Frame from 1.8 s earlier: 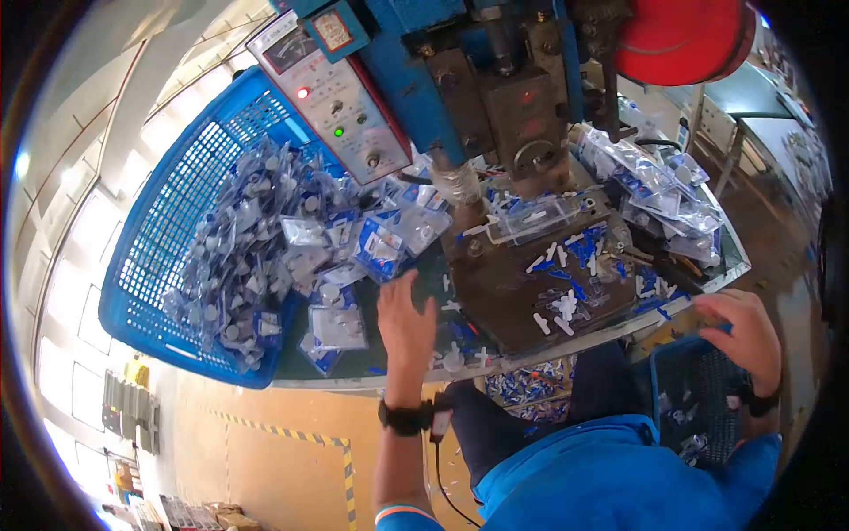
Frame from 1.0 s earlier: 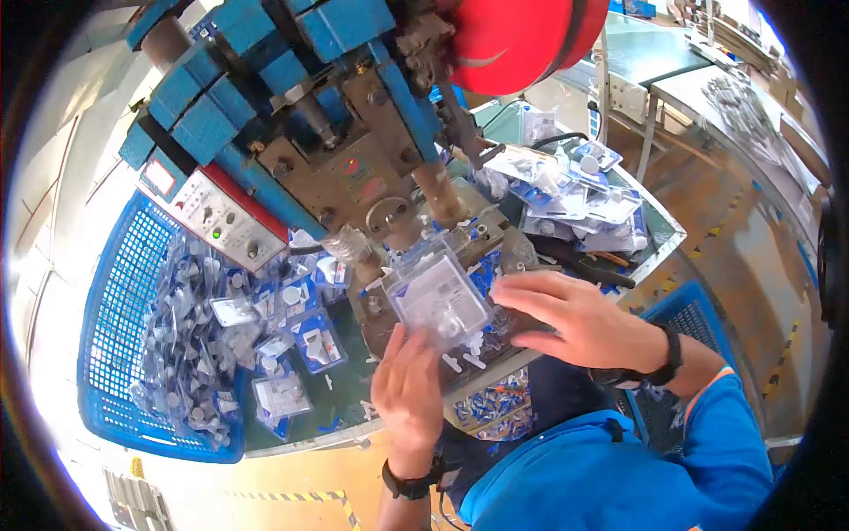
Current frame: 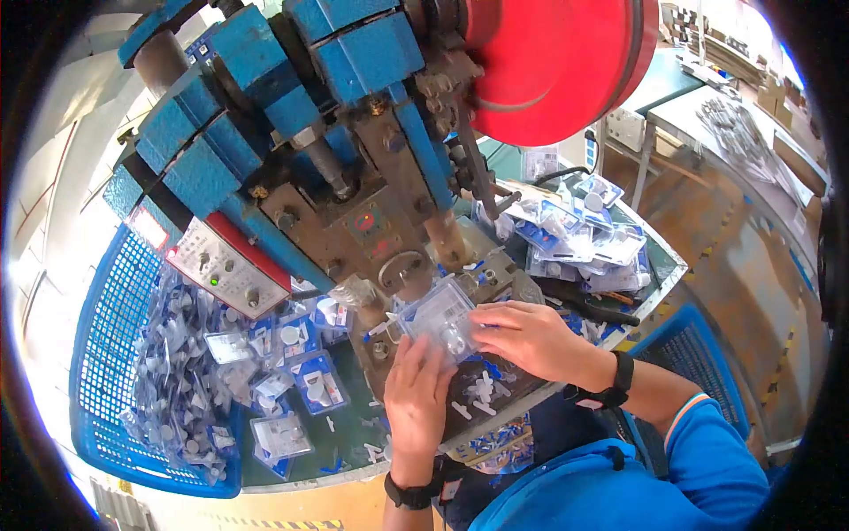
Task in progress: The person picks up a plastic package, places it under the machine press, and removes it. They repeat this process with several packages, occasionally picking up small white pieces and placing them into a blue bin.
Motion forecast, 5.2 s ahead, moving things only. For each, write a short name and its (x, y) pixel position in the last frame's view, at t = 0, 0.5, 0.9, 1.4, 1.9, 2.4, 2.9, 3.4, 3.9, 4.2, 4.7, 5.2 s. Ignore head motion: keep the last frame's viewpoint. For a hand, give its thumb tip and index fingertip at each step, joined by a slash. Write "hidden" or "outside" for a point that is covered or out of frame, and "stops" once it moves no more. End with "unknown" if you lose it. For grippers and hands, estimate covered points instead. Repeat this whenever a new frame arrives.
clear blister package with blue card: (440, 320) (439, 323) (439, 321) (440, 321) (433, 316) (437, 318) (431, 394) (475, 432) (492, 425) (504, 414) (482, 410) (436, 412)
left hand: (445, 370)/(438, 351) (450, 374)/(438, 353) (449, 373)/(439, 355) (449, 373)/(439, 353) (443, 370)/(437, 353) (444, 366)/(438, 338) (418, 439)/(419, 402) (447, 446)/(456, 418) (467, 431)/(472, 408) (472, 431)/(489, 401) (462, 446)/(475, 411) (396, 458)/(406, 424)
right hand: (484, 351)/(480, 336) (484, 352)/(478, 336) (483, 352)/(476, 336) (483, 353)/(476, 336) (486, 347)/(475, 338) (486, 355)/(480, 343) (488, 400)/(476, 359) (492, 421)/(474, 397) (507, 422)/(489, 396) (518, 434)/(518, 423) (494, 437)/(493, 431) (518, 466)/(532, 460)

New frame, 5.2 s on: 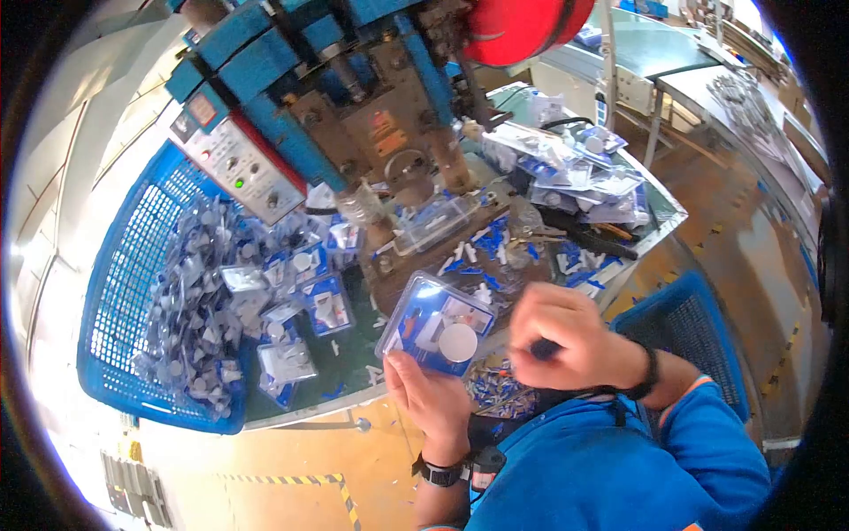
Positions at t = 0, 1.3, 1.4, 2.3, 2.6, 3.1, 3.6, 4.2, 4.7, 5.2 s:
clear blister package with blue card: (328, 305) (361, 285) (430, 270) (446, 237) (446, 239) (444, 235) (443, 236) (444, 236) (443, 235) (437, 224)
left hand: (391, 353)/(405, 323) (355, 325)/(344, 308) (430, 310)/(435, 292) (444, 279)/(442, 261) (446, 281)/(445, 264) (444, 277)/(440, 260) (446, 280)/(441, 261) (447, 279)/(441, 260) (446, 280)/(442, 261) (442, 262)/(434, 231)
right hand: (509, 358)/(522, 348) (611, 331)/(594, 299) (549, 301)/(532, 261) (491, 264)/(479, 245) (497, 265)/(483, 251) (488, 258)/(477, 244) (486, 258)/(476, 243) (484, 257)/(477, 243) (488, 259)/(478, 248) (481, 249)/(477, 235)

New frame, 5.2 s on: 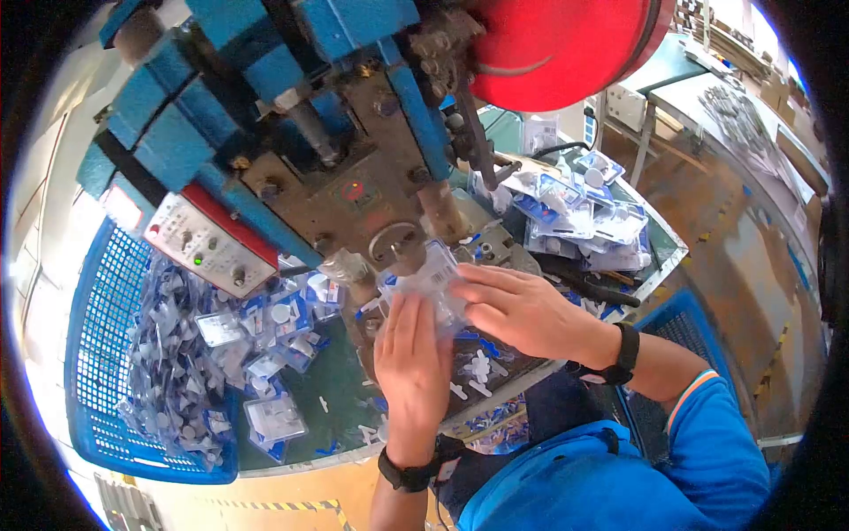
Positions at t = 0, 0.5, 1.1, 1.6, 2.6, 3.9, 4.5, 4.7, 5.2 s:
clear blister package with blue card: (428, 288) (452, 333) (451, 411) hidden hidden hidden hidden hidden hidden
clear blister package with blue card: (275, 418) (275, 418) (275, 418) (275, 418) (446, 312) (438, 303) (436, 298) (436, 299) (429, 286)
left hand: (436, 334)/(427, 304) (466, 376)/(447, 349) (431, 441)/(431, 407) (332, 447)/(314, 426) (434, 368)/(435, 341) (441, 358)/(439, 336) (438, 353)/(436, 332) (437, 352)/(435, 332) (431, 348)/(431, 330)
right hand: (481, 324)/(476, 310) (498, 409)/(478, 395) (487, 396)/(469, 367) (688, 352)/(682, 318) (511, 355)/(496, 342) (489, 333)/(476, 324) (485, 327)/(470, 319) (484, 328)/(470, 319) (481, 321)/(464, 312)

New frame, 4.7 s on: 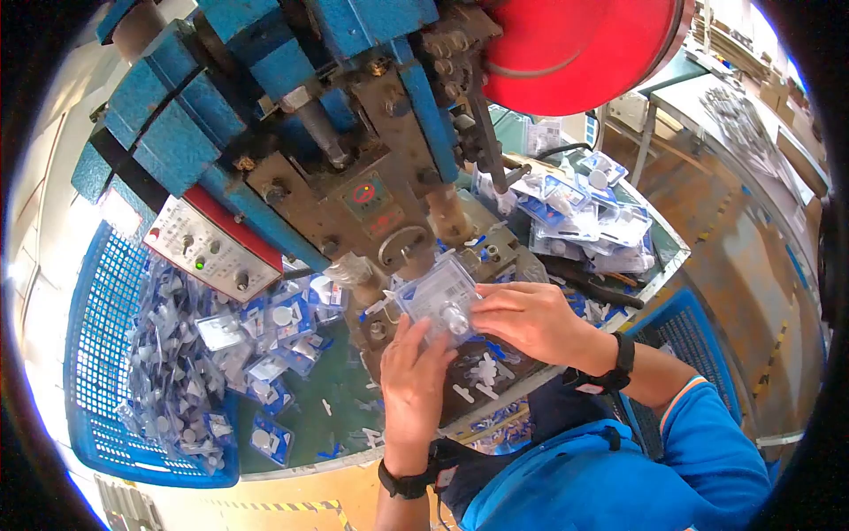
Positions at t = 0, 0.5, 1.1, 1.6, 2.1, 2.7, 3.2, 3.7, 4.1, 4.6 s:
clear blister package with blue card: (440, 301) (434, 291) (441, 302) (449, 391) (656, 369) hidden hidden hidden hidden hidden
clear blister package with blue card: (271, 439) (271, 439) (271, 439) (271, 439) (271, 439) (254, 454) (509, 415) (398, 378) (382, 418) (343, 424)
thin dark metal tool: hidden hidden hidden hidden hidden hidden hidden hidden (660, 240) (687, 210)
left hand: (444, 355)/(442, 336) (439, 352)/(438, 334) (457, 349)/(445, 320) (420, 417)/(428, 381) (352, 458)/(327, 447) (247, 466)/(242, 445) (412, 398)/(412, 368) (382, 431)/(375, 420) (378, 453)/(367, 451) (343, 462)/(327, 457)
right hand: (492, 331)/(478, 322) (490, 325)/(473, 316) (486, 346)/(475, 334) (491, 407)/(477, 364) (697, 330)/(687, 298) (600, 406)/(588, 384) (565, 400)/(553, 395) (609, 318)/(602, 302) (664, 262)/(668, 251) (697, 228)/(691, 225)

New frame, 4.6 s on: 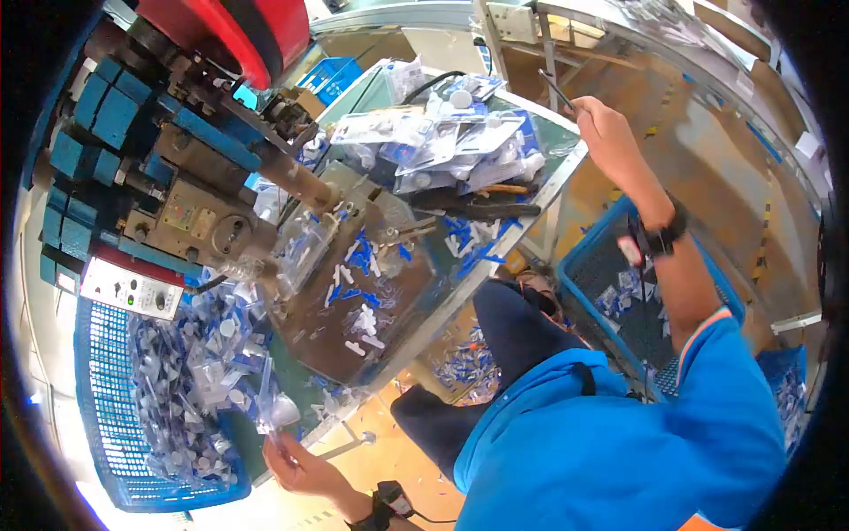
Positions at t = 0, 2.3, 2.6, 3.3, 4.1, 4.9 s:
clear blister package with blue card: (273, 401) hidden hidden (307, 382) (300, 277) (300, 273)
thin dark metal tool: (558, 92) hidden hidden (535, 129) (538, 154) (538, 154)

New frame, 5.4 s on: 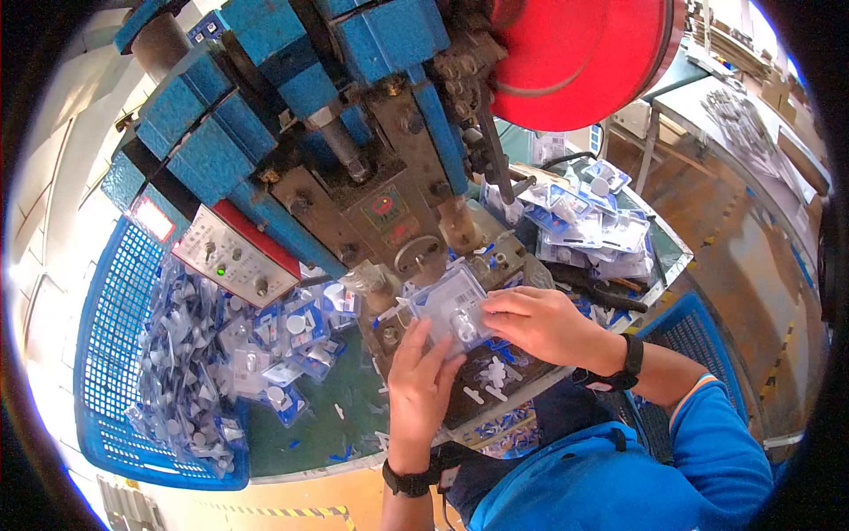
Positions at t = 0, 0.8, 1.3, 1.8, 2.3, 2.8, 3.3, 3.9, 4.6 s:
clear blister package with blue card: (451, 311) (445, 301) (451, 321) (466, 392) (483, 422) (468, 416) (451, 426) (458, 442) (453, 433)
left hand: (454, 360)/(445, 337) (451, 357)/(441, 328) (466, 367)/(457, 337) (457, 428)/(454, 393) (446, 427)/(459, 411) (459, 440)/(460, 417) (439, 452)/(447, 426) (429, 456)/(430, 437) (419, 452)/(424, 429)
right hand: (500, 332)/(488, 321) (503, 331)/(486, 317) (508, 362)/(497, 350) (506, 386)/(498, 335) (501, 420)/(497, 399) (475, 435)/(483, 428) (464, 430)/(480, 431) (476, 435)/(449, 431) (483, 506)/(494, 488)

